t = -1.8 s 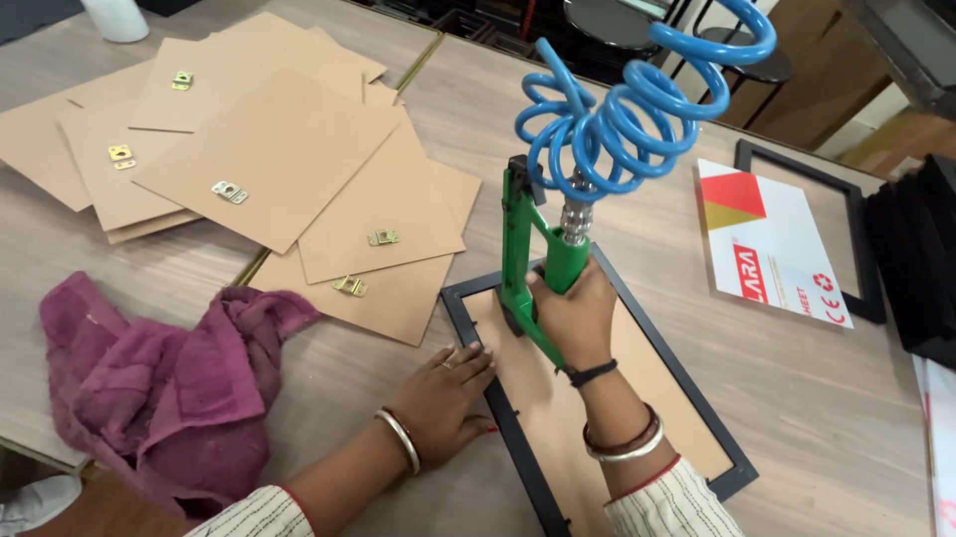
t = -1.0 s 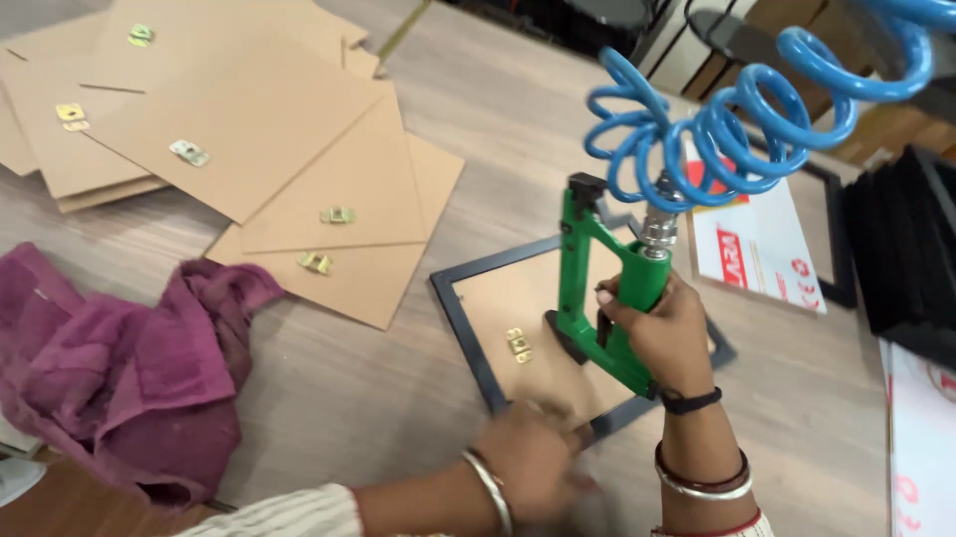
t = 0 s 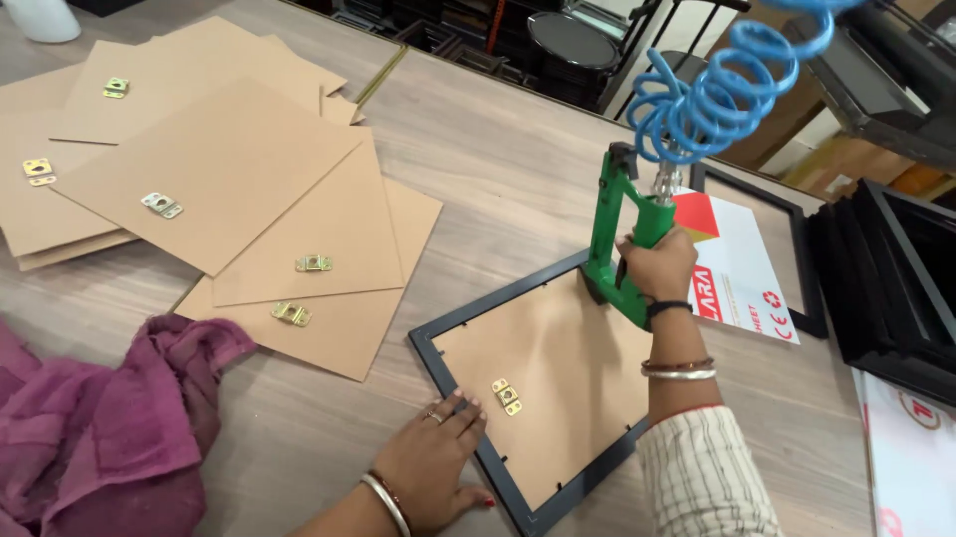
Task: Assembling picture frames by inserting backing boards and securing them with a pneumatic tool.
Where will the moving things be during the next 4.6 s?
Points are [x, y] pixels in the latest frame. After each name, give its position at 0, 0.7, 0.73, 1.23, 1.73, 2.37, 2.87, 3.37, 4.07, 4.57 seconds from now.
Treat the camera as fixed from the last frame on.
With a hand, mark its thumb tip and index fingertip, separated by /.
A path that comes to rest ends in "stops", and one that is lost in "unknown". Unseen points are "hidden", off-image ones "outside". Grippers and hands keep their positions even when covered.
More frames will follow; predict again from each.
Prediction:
green pneumatic point driver with blue coiled hose: [624, 239] [768, 491] [758, 493] [487, 395] [368, 253] [357, 298] stops
black picture frame with fitted backing: [550, 380] [507, 189] [504, 179] [513, 162] stops
black picture frame: [914, 261] [914, 261] [914, 261] [914, 261] outside hidden outside [542, 496] [642, 524] [635, 500]
plastic sheet with red and gold LARA print: [735, 268] [735, 268] [735, 268] [735, 268] [735, 268] [735, 268] [735, 268] [727, 294] [636, 471] [616, 470]
left hand: [491, 497]/[477, 413] [512, 290]/[496, 242] [509, 284]/[494, 234] [557, 472]/[554, 419] [391, 321]/[362, 275] [618, 486]/[600, 428] [501, 407]/[477, 451] [387, 471]/[388, 481] [483, 435]/[500, 450] [520, 478]/[483, 438]
right hand: [621, 241]/[637, 237] [753, 504]/[761, 484] [755, 510]/[764, 490] [606, 408]/[605, 401] [902, 395]/[936, 368] outside [845, 473]/[806, 480] [724, 355]/[732, 330] [771, 479]/[751, 481] [712, 492]/[722, 473]

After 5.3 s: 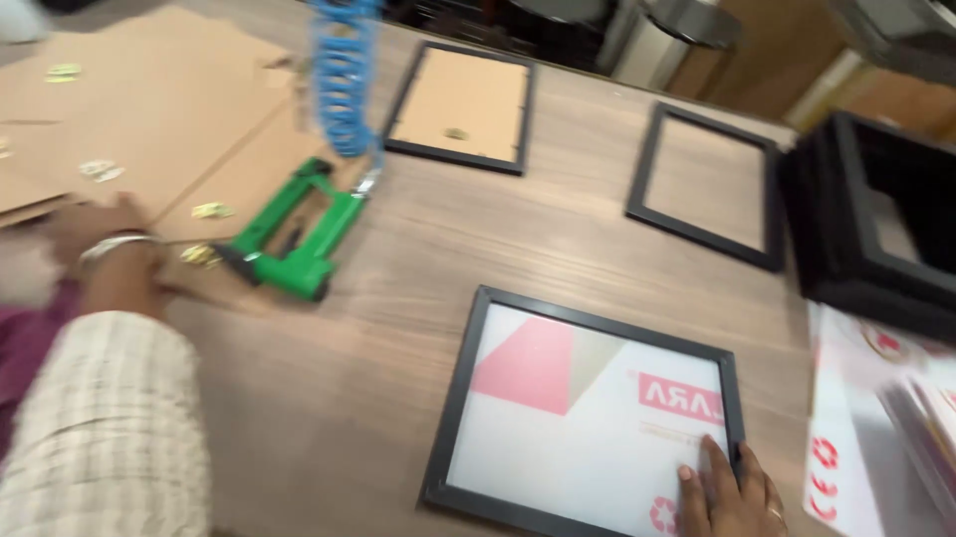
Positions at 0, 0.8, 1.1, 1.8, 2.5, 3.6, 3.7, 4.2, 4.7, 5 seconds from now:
green pneumatic point driver with blue coiled hose: [296, 234] [296, 234] [296, 234] [296, 234] [296, 234] [296, 234] [296, 234] [306, 241] [373, 314] [354, 336]
black picture frame: [590, 421] [609, 456] [609, 456] [595, 420] [589, 421] [534, 453] [523, 444] [506, 375] [441, 415] [465, 438]
brown backing board with metal hanger: [157, 134] [344, 278] outside [656, 502] [544, 419] [437, 453] [413, 445] [329, 383] [124, 425] [101, 430]
right hand: [683, 481]/[698, 451] [697, 500]/[721, 477] [743, 464]/[672, 428] [723, 450]/[717, 427] [654, 447]/[705, 420] outside/[698, 502] outside/[660, 478] [319, 231]/[352, 232] [405, 335]/[394, 299] [392, 377]/[377, 344]

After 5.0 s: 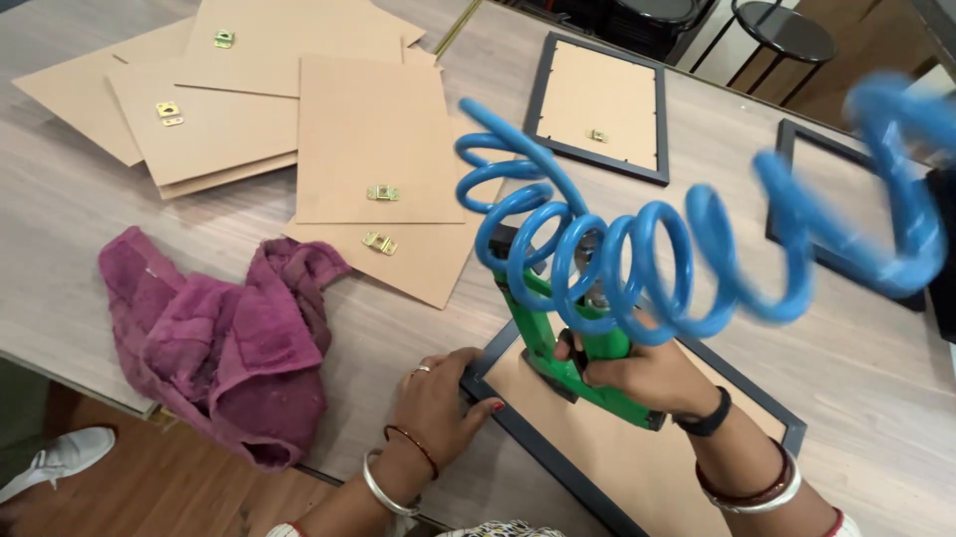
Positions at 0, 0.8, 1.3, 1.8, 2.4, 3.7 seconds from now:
green pneumatic point driver with blue coiled hose: [575, 336] [623, 264] [635, 286] [632, 256] [664, 192] [685, 263]
black picture frame: [635, 440] [632, 339] [646, 332] [636, 330] [624, 320] [614, 305]
brown backing board with metal hanger: [635, 445] [633, 338] [646, 335] [636, 335] [624, 319] [610, 302]
left hand: [496, 404]/[476, 353] [533, 440]/[525, 437] [547, 401]/[539, 364] [559, 356]/[529, 281] [538, 382]/[544, 313] [607, 424]/[602, 405]
right hand: [588, 376]/[575, 343] [624, 303]/[621, 273] [644, 330]/[640, 296] [641, 291]/[641, 258] [676, 217]/[682, 189] [678, 270]/[694, 255]

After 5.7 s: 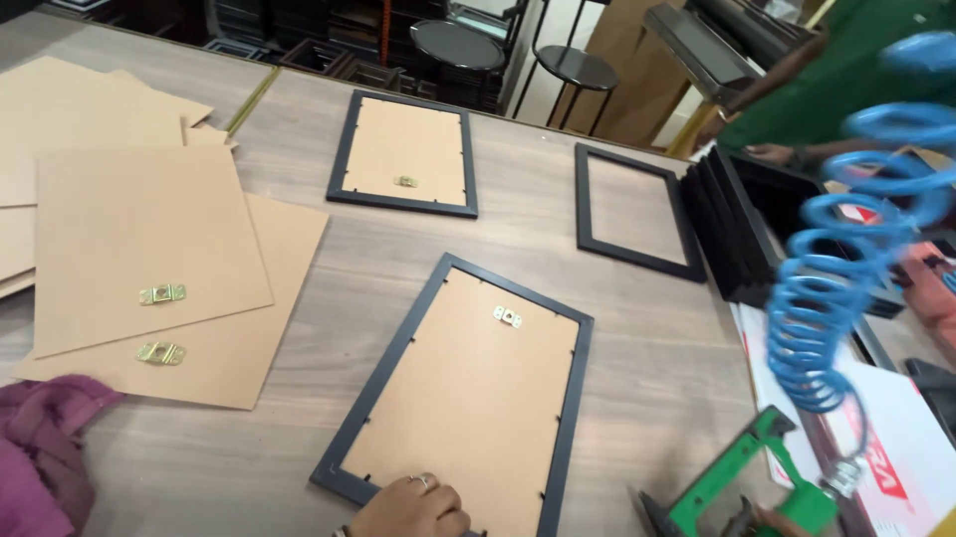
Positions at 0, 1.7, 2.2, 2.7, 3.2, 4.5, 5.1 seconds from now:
green pneumatic point driver with blue coiled hose: [747, 485] hidden [391, 396] [326, 370] [375, 363] stops
black picture frame: [466, 403] [387, 173] [379, 162] [379, 162] hidden hidden hidden
black picture frame: [638, 210] [638, 210] [621, 259] [763, 383] [640, 531] outside outside
plastic sheet with TILARA print and gold corner: [904, 447] [904, 447] [904, 447] [904, 447] [901, 489] [948, 432] [923, 526]
plastic sheet with red corner patch: hidden hidden hidden hidden hidden [938, 429] [906, 525]
left hand: [455, 530]/[454, 523] [345, 203]/[354, 197] [457, 469]/[464, 447] [379, 425]/[366, 399] [459, 490]/[424, 430] [435, 492]/[398, 440] outside

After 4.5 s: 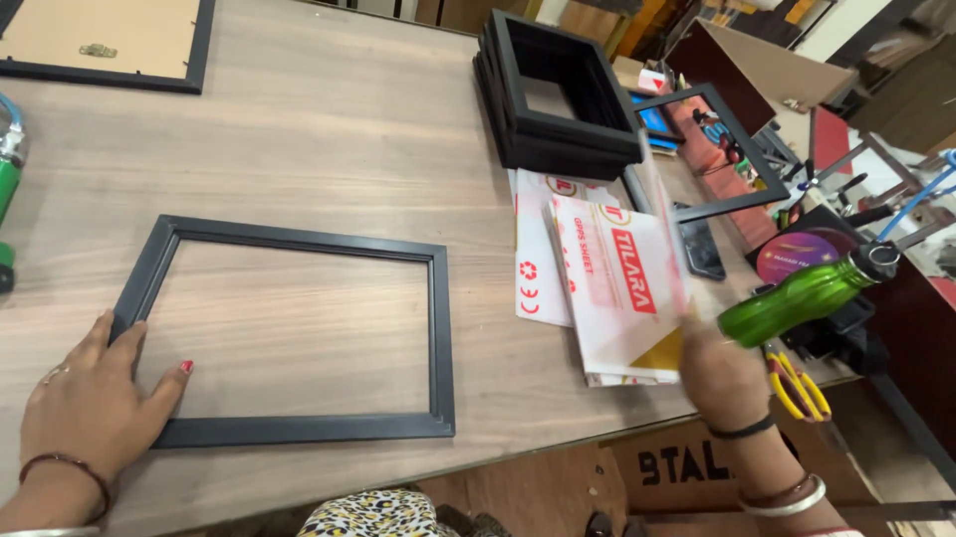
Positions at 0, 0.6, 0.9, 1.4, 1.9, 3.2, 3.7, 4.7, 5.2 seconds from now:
black picture frame: [291, 331] [291, 331] [291, 331] [291, 331] [291, 331] [291, 331] [262, 368] [286, 324] [286, 324]
plastic sheet with TILARA print and gold corner: [665, 239] [592, 300] [567, 304] [676, 294] [894, 402] [430, 336] [364, 311] [344, 314] [344, 314]
plastic sheet with red corner patch: [659, 239] [563, 322] [536, 333] [671, 337] [529, 269] [382, 313] stops
left hand: [181, 373]/[133, 329] [611, 381]/[582, 352] [605, 409]/[605, 370] [577, 456]/[601, 379] [530, 393]/[535, 346] [332, 332]/[330, 314] [129, 441]/[104, 416] outside outside
right hand: [692, 338]/[685, 322] [627, 406]/[641, 434] [637, 413]/[661, 438] [640, 404]/[725, 329] [796, 473]/[843, 431] [551, 390]/[546, 363] [472, 316]/[481, 302] unknown

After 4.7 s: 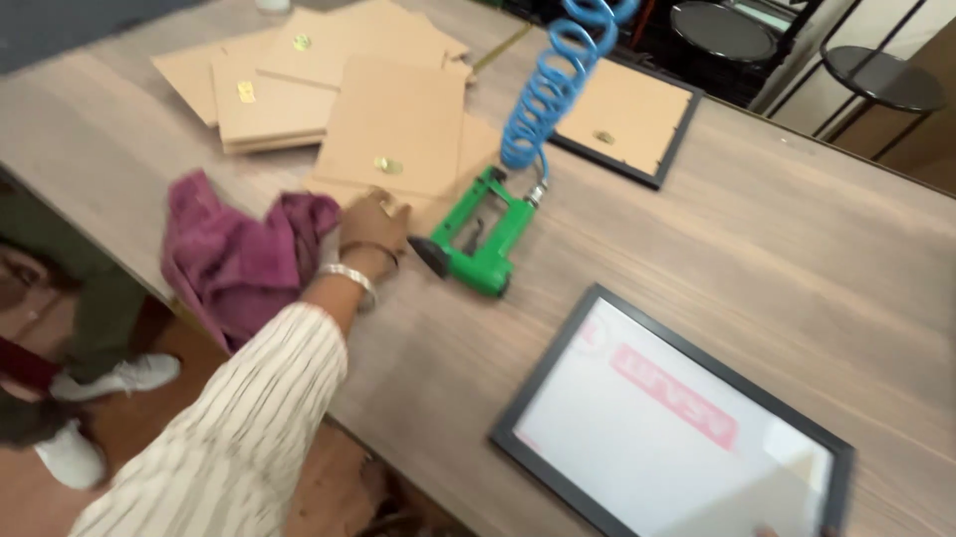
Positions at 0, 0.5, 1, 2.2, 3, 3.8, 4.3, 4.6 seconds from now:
green pneumatic point driver with blue coiled hose: [478, 234] [478, 234] [478, 234] [478, 234] [478, 234] [483, 264] [597, 381] [558, 392]
black picture frame: [672, 433] [672, 433] [672, 433] [700, 496] [668, 419] [652, 449] [651, 448] [668, 473]
brown backing board with metal hanger: [394, 127] [377, 116] [473, 451] [738, 483] [680, 425] [602, 450] [657, 464] [673, 487]
left hand: [408, 205]/[389, 200] [323, 125]/[292, 128] [336, 265]/[357, 289] [538, 434]/[541, 381] [560, 475]/[546, 391] [527, 437]/[542, 398] [552, 471]/[514, 372] [561, 486]/[523, 372]

